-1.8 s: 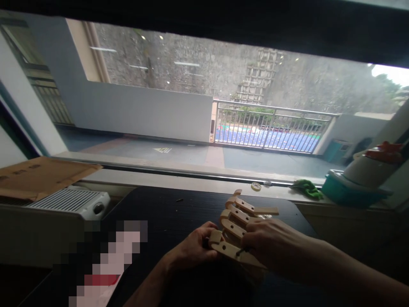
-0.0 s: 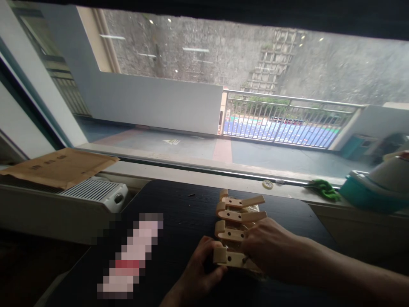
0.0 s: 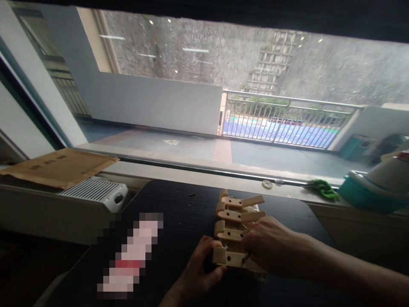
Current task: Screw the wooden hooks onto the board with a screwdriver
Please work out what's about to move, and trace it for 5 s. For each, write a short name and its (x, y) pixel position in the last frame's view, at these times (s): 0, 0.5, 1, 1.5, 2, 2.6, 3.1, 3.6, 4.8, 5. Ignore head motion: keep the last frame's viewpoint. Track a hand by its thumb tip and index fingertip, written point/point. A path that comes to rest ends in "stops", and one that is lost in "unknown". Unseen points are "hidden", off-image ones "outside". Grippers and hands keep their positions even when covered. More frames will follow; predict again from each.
left hand: (221, 269)/(224, 254) (222, 267)/(225, 253) (222, 265)/(225, 250) (223, 261)/(225, 248) (223, 260)/(221, 245) (222, 263)/(224, 249) (222, 261)/(225, 248) stops
right hand: (253, 256)/(254, 262) (254, 257)/(243, 258) (253, 252)/(247, 255) (255, 253)/(255, 256) (252, 249)/(260, 259) (251, 251)/(252, 255) unknown

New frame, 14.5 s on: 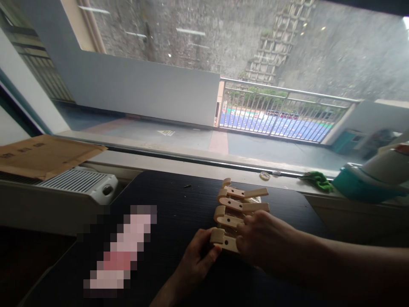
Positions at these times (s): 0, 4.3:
wooden board with hooks: (235, 220) (216, 218)
left hand: (218, 247)/(222, 235) (209, 252)/(207, 235)
right hand: (248, 246)/(249, 253) (266, 231)/(252, 226)

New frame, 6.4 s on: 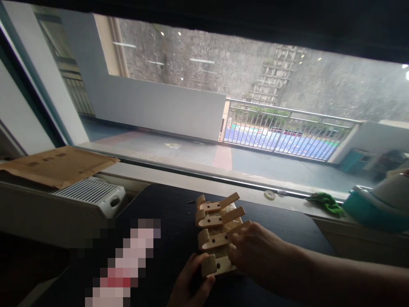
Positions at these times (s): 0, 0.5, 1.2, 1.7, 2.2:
right hand: (243, 264)/(246, 272) (244, 257)/(245, 261) (243, 254)/(246, 259) (243, 262)/(245, 273) (243, 257)/(244, 267)

